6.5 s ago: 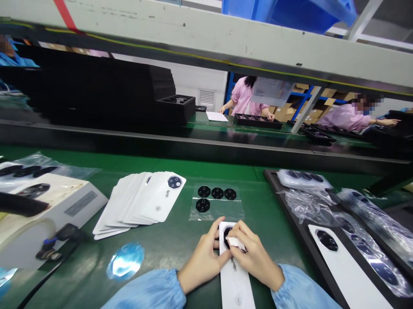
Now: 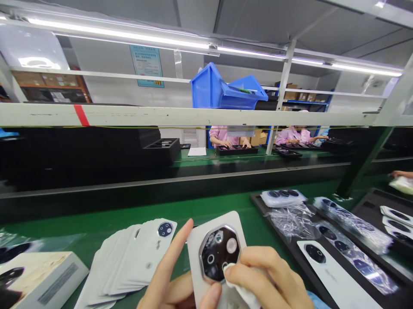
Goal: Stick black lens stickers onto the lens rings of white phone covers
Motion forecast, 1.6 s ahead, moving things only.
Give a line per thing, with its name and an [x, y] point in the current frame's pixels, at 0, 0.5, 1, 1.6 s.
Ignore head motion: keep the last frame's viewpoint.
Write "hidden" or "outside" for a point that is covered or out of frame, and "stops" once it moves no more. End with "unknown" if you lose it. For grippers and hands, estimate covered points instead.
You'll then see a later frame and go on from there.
small white wiping cloth: hidden [271, 217] outside outside

